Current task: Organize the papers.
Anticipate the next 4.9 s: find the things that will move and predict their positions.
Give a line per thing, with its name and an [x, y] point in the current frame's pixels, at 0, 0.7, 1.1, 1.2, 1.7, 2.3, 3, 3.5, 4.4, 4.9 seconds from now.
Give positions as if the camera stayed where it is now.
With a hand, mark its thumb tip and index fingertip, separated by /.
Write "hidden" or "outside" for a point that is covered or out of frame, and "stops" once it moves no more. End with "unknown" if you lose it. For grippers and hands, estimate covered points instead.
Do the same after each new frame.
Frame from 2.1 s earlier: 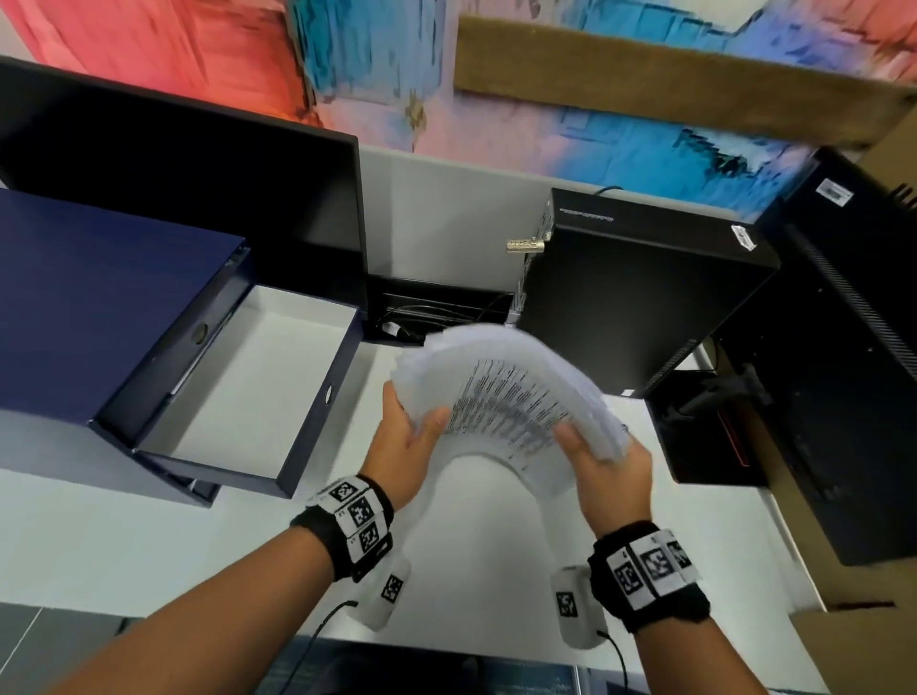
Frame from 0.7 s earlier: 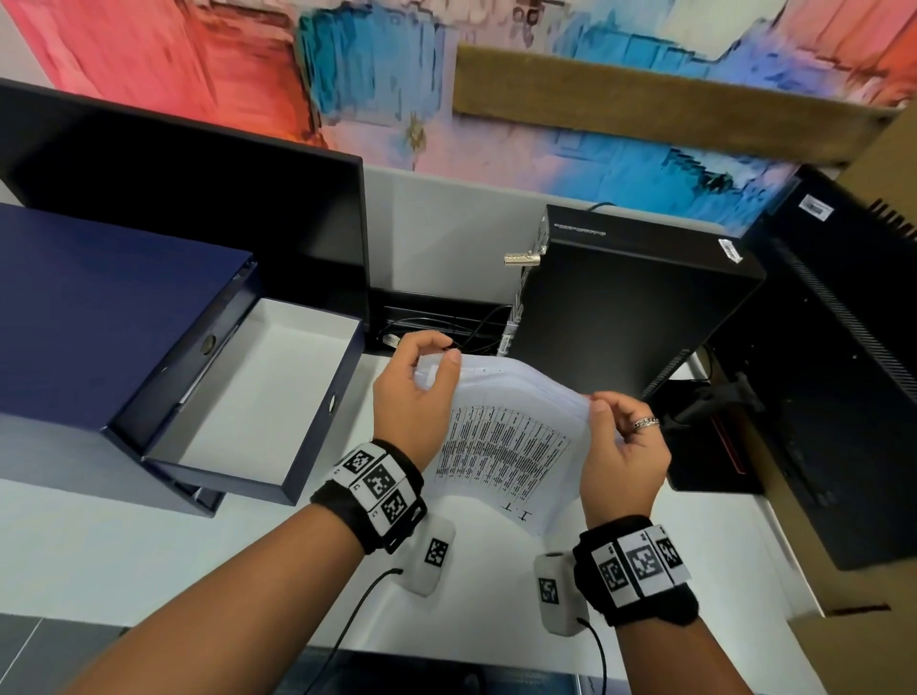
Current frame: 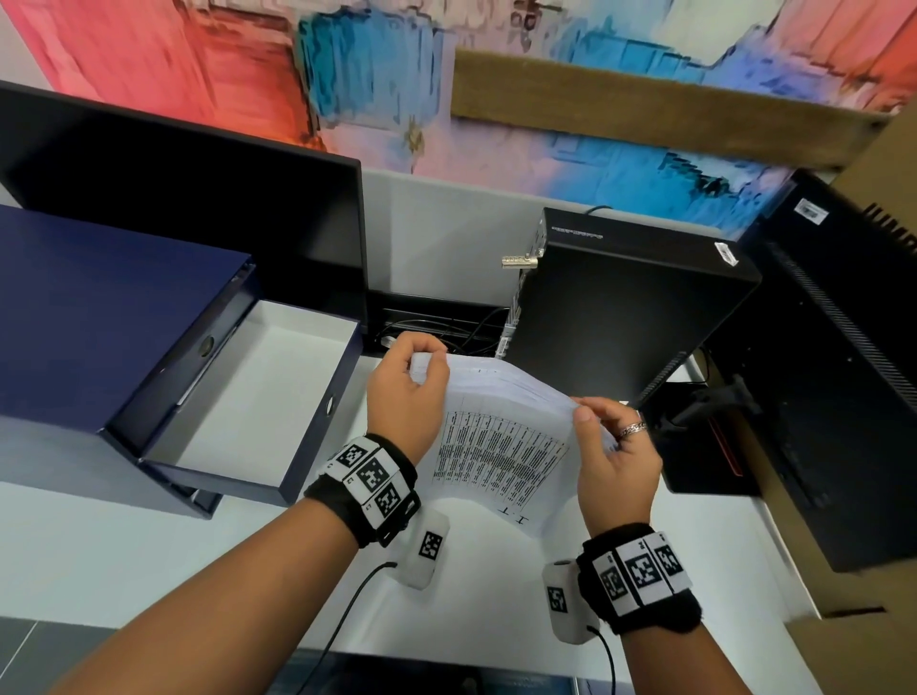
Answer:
left hand: [434, 356]/[445, 356] [449, 347]/[453, 350] [447, 350]/[451, 342] [459, 359]/[441, 332] [458, 419]/[436, 381] [453, 408]/[439, 385] [454, 354]/[464, 353] [471, 355]/[470, 366] [454, 350]/[463, 346] [473, 406]/[452, 381]
right hand: [576, 413]/[581, 405] [564, 422]/[565, 398] [562, 424]/[564, 396] [565, 423]/[568, 396] [563, 446]/[618, 399] [561, 443]/[588, 418] [591, 405]/[592, 393] [564, 418]/[574, 401] [567, 421]/[567, 396] [577, 424]/[588, 416]

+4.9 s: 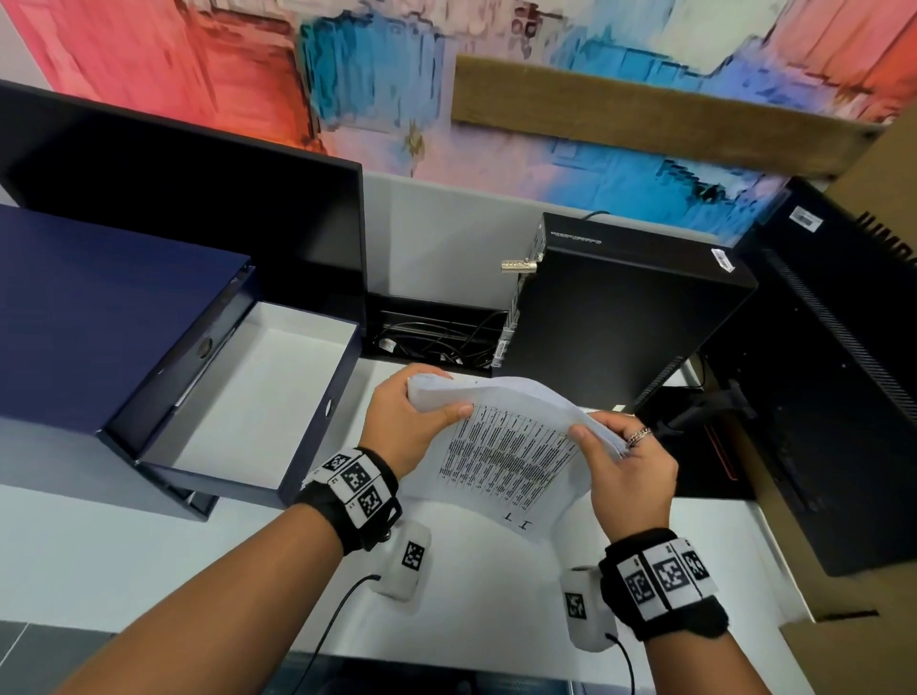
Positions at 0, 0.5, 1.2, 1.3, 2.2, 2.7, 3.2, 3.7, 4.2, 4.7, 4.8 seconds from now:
stack of printed white papers: [509, 451] [500, 428] [518, 324] [515, 345] [494, 445] [488, 446] [489, 446] [491, 443] [491, 445] [495, 449] [493, 453]
left hand: [472, 410]/[451, 384] [517, 368]/[506, 367] [451, 368]/[446, 357] [447, 368]/[437, 346] [440, 411]/[431, 387] [446, 370]/[440, 359] [433, 366]/[445, 365] [432, 356]/[433, 352] [438, 371]/[425, 347] [448, 403]/[432, 381] [457, 417]/[435, 378]
right hand: [575, 428]/[587, 420] [546, 399]/[550, 383] [591, 392]/[608, 372] [586, 413]/[604, 382] [545, 444]/[564, 426] [571, 413]/[568, 409] [587, 407]/[583, 395] [571, 418]/[583, 401] [574, 415]/[585, 403] [559, 429]/[576, 428] [550, 436]/[572, 425]

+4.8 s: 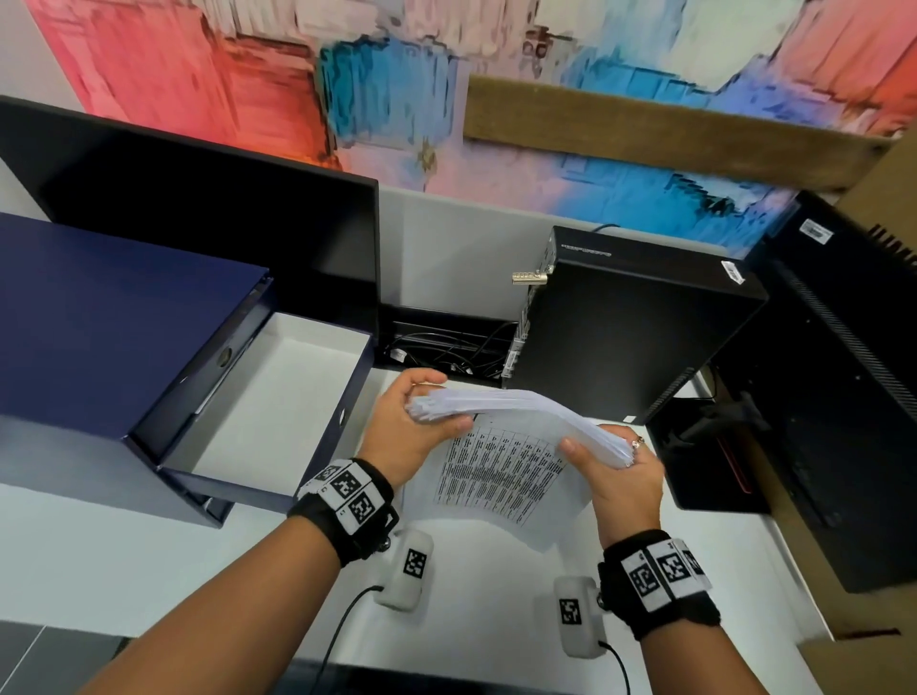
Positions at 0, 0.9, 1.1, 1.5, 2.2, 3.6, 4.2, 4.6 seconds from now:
stack of printed white papers: [504, 463] [514, 468] [515, 466] [516, 463] [514, 446] [511, 475] stops
left hand: [469, 427]/[447, 388] [477, 448]/[458, 417] [480, 451]/[457, 408] [481, 448]/[460, 405] [515, 401]/[509, 397] [447, 416]/[439, 400] [444, 395]/[447, 399] [444, 397]/[447, 399]
right hand: [561, 446]/[583, 435] [589, 443]/[610, 415] [568, 452]/[616, 411] [567, 449]/[583, 433] [554, 419]/[552, 414] [603, 475]/[609, 469] [603, 477]/[598, 460] [582, 487]/[587, 457]

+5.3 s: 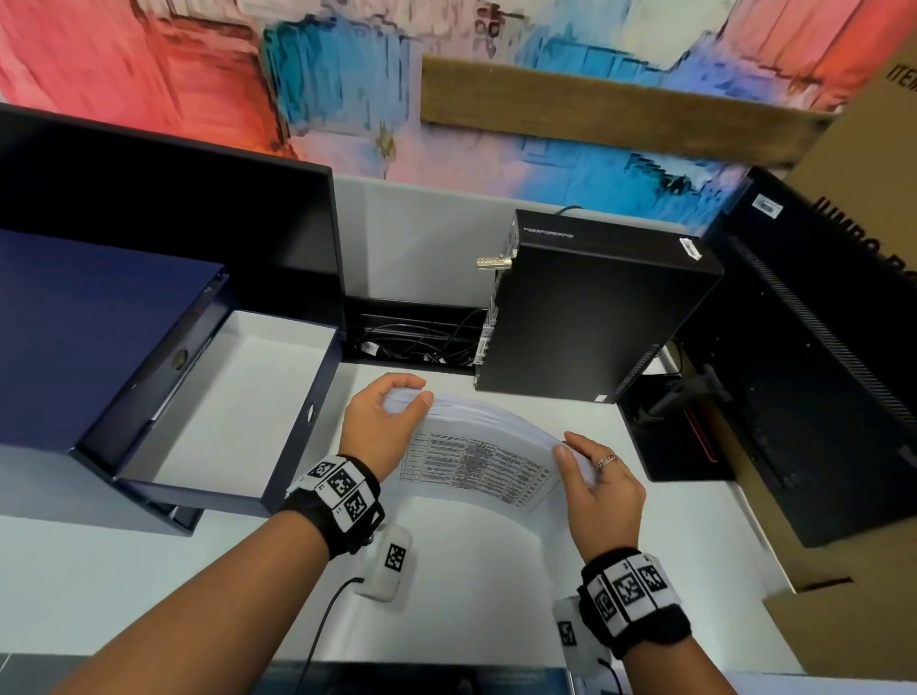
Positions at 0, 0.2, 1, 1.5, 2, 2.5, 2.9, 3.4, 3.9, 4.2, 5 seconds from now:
stack of printed white papers: [481, 459] [481, 458] [485, 461] [483, 461] [484, 466] [481, 472] [483, 469] [484, 473] [501, 417] [499, 426] [493, 421]
left hand: [427, 392]/[424, 385] [423, 394]/[422, 384] [427, 434]/[408, 420] [399, 403]/[407, 394] [427, 442]/[414, 427] [408, 420]/[408, 419] [428, 439]/[405, 413] [423, 440]/[402, 417] [466, 391]/[462, 385] [445, 400]/[439, 379] [469, 392]/[458, 390]
right hand: [563, 449]/[563, 438] [579, 444]/[578, 437] [557, 474]/[575, 460] [592, 454]/[587, 443] [553, 478]/[567, 461] [574, 454]/[589, 434] [556, 473]/[575, 453] [567, 453]/[570, 450] [561, 402]/[654, 354] [546, 427]/[565, 406] [526, 408]/[542, 381]

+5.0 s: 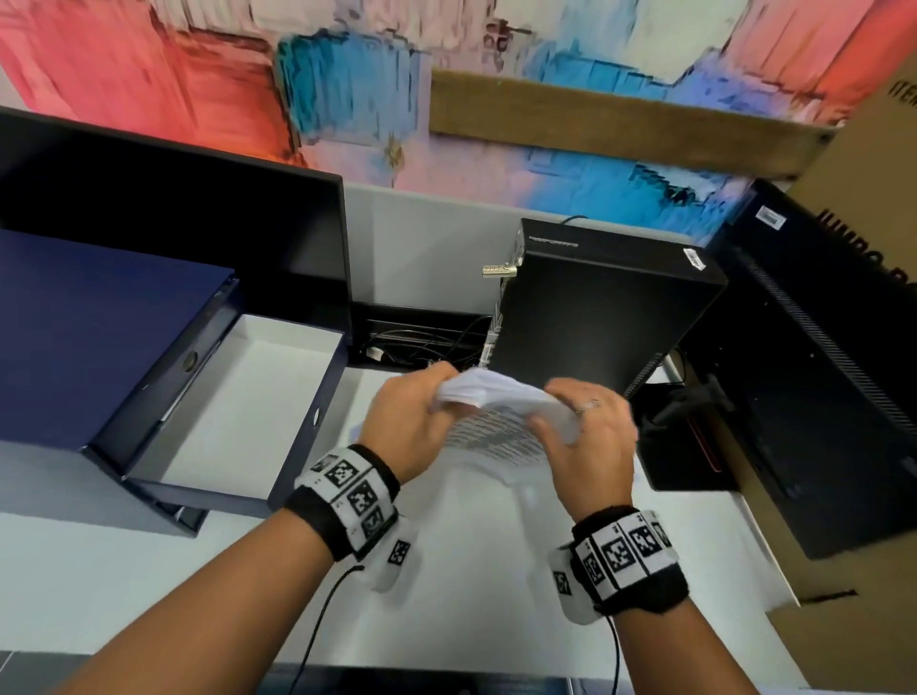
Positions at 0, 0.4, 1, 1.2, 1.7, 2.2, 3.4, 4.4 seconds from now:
stack of printed white papers: [497, 427] [500, 427] [488, 473] [483, 470] [487, 479] [493, 478] [492, 470] [487, 525]
left hand: [475, 397]/[463, 395] [428, 403]/[415, 380] [389, 414]/[409, 418] [384, 423]/[399, 412] [426, 453]/[400, 425] [415, 453]/[411, 441] [404, 475]/[397, 451] [407, 508]/[399, 488]
right hand: [530, 415]/[547, 388] [562, 439]/[580, 427] [583, 462]/[586, 445] [539, 489]/[576, 452] [540, 503]/[562, 476] [550, 499]/[568, 482] [549, 504]/[559, 487] [544, 545]/[549, 529]

